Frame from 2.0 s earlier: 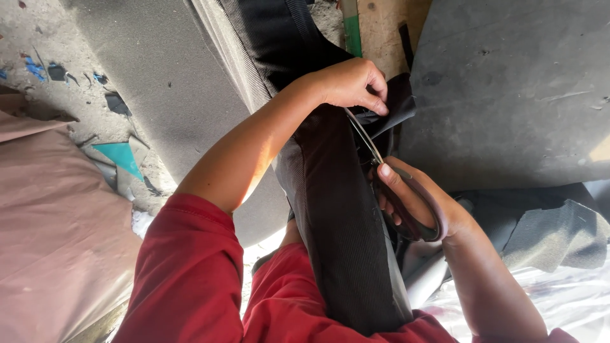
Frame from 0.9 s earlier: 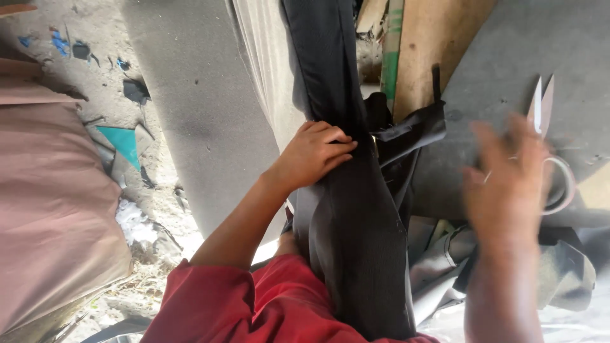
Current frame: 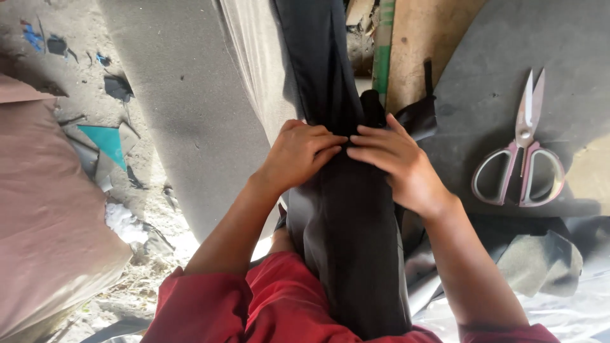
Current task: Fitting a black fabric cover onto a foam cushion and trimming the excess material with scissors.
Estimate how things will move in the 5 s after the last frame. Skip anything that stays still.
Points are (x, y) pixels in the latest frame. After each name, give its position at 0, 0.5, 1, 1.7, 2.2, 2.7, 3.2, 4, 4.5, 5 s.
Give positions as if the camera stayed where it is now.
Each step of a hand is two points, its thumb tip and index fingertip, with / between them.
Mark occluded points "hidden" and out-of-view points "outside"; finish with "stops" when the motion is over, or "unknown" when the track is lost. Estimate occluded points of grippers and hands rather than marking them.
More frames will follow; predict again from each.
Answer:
black fabric cover: (348, 191) (354, 163) (372, 184) (355, 173) (358, 173) (350, 189) (338, 222) (332, 236) (341, 227) (344, 225)
left hand: (341, 146)/(340, 144) (333, 150)/(338, 138) (356, 154)/(353, 141) (321, 154)/(325, 148) (343, 146)/(336, 144) (349, 166)/(340, 143) (351, 161)/(338, 139) (354, 152)/(341, 133) unknown
right hand: (385, 156)/(346, 152) (336, 229)/(348, 247) (425, 155)/(404, 142) (379, 132)/(365, 139) (371, 134)/(358, 134) (384, 153)/(365, 146) (380, 307)/(405, 307) (422, 296)/(425, 317) (383, 321)/(400, 323) (392, 306)/(405, 305)

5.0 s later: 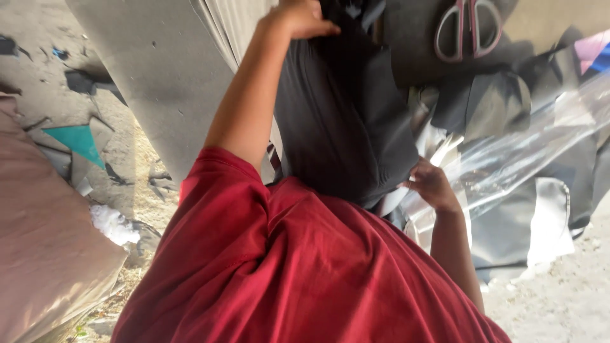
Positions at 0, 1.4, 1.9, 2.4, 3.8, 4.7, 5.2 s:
black fabric cover: (343, 110) (341, 67) (349, 37) (344, 38) (342, 45) (346, 16) (348, 34)
left hand: (342, 31)/(316, 28) (339, 38)/(328, 28) (336, 12)/(333, 18) (343, 29)/(339, 15) (307, 48)/(317, 48) (322, 39)/(330, 32) (353, 33)/(342, 25)
right hand: (397, 185)/(407, 180) (377, 49)/(381, 56) outside outside (364, 10)/(354, 15) (380, 31)/(366, 38) (359, 14)/(347, 4)

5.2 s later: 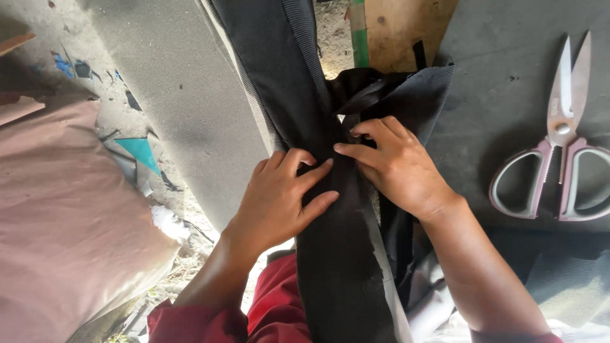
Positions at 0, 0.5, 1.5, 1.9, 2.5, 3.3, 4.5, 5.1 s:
pink-handled scissors: (561, 141) (561, 141) (561, 141) (561, 141) (561, 141) (563, 134) (465, 148) (426, 142)
black fabric cover: (334, 186) (320, 190) (331, 189) (332, 195) (335, 196) (334, 203) (319, 167) (313, 164)
left hand: (336, 193)/(332, 161) (289, 197)/(286, 170) (319, 168)/(318, 161) (331, 173)/(330, 158) (330, 176)/(328, 165) (351, 198)/(330, 178) (335, 205)/(341, 179) (341, 202)/(345, 179)
right hand: (356, 152)/(336, 145) (344, 172)/(334, 170) (365, 171)/(341, 172) (370, 163)/(341, 168) (358, 172)/(349, 173) (479, 181)/(510, 151) (466, 186)/(444, 153) (427, 183)/(414, 153)

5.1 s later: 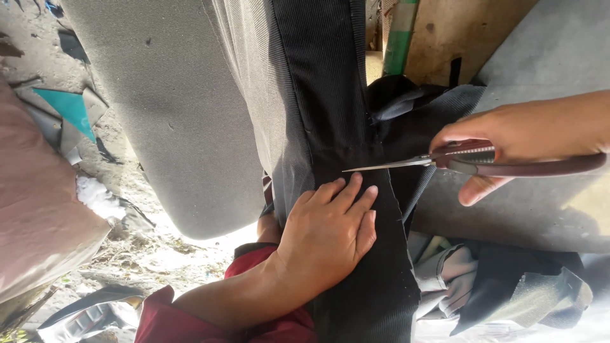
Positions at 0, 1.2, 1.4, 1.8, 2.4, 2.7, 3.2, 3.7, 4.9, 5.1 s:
pink-handled scissors: (453, 160) (426, 167) (461, 168) (530, 162) stops
black fabric cover: (343, 167) (353, 180) (350, 191) (350, 213) (346, 258) (342, 290) (336, 284) (332, 278) (330, 196) (335, 200)
left hand: (373, 212)/(375, 187) (370, 211)/(377, 190) (352, 196)/(362, 169) (341, 180)/(358, 164) outside/(340, 303) outside/(308, 303) outside/(331, 338) outside/(307, 325) (313, 155)/(315, 138) (319, 154)/(313, 144)
right hand: (457, 202)/(438, 169) (413, 204)/(419, 185) (468, 202)/(459, 164) (402, 197)/(370, 184) (428, 295)/(431, 276) (420, 329)/(422, 335) outside outside/(402, 331) (406, 236)/(418, 249) (359, 148)/(351, 138)

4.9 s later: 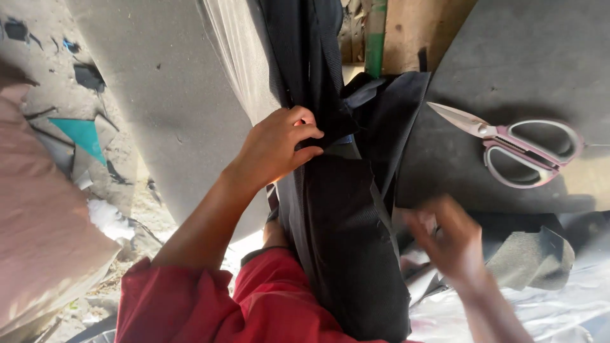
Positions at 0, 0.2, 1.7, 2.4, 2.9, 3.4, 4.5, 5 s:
black fabric cover: (338, 186) (344, 187) (337, 193) (329, 205) (329, 203) (334, 194) (338, 195) (342, 206)
left hand: (320, 151)/(321, 136) (326, 148)/(319, 141) (329, 163)/(326, 157) (316, 161)/(309, 147) (301, 131)/(295, 127) (302, 190)/(300, 179) (306, 151)/(299, 137) (324, 268)/(307, 229)
right hand: (410, 217)/(421, 227) (361, 137)/(353, 129) (345, 162)/(359, 158) (340, 152)/(351, 155) (347, 149)/(354, 149) (353, 147)/(361, 148) (353, 144)/(358, 137) (356, 137)/(360, 122)

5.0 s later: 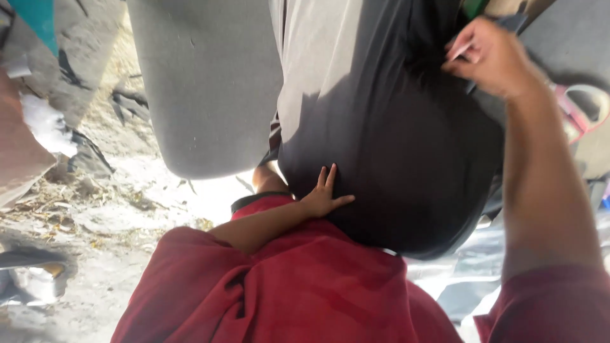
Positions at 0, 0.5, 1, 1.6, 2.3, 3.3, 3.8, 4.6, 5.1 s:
black fabric cover: (396, 138) (392, 160) (402, 155) (369, 134) (387, 142) (395, 150) (412, 157) (380, 142) (406, 156)
left hand: (353, 199)/(333, 165) (358, 225)/(362, 211) (433, 31)/(448, 29) (413, 39)/(413, 33) (409, 9)/(419, 11) (396, 5)/(401, 7) (453, 53)/(428, 51) (411, 10)/(401, 15) (449, 41)/(434, 51)

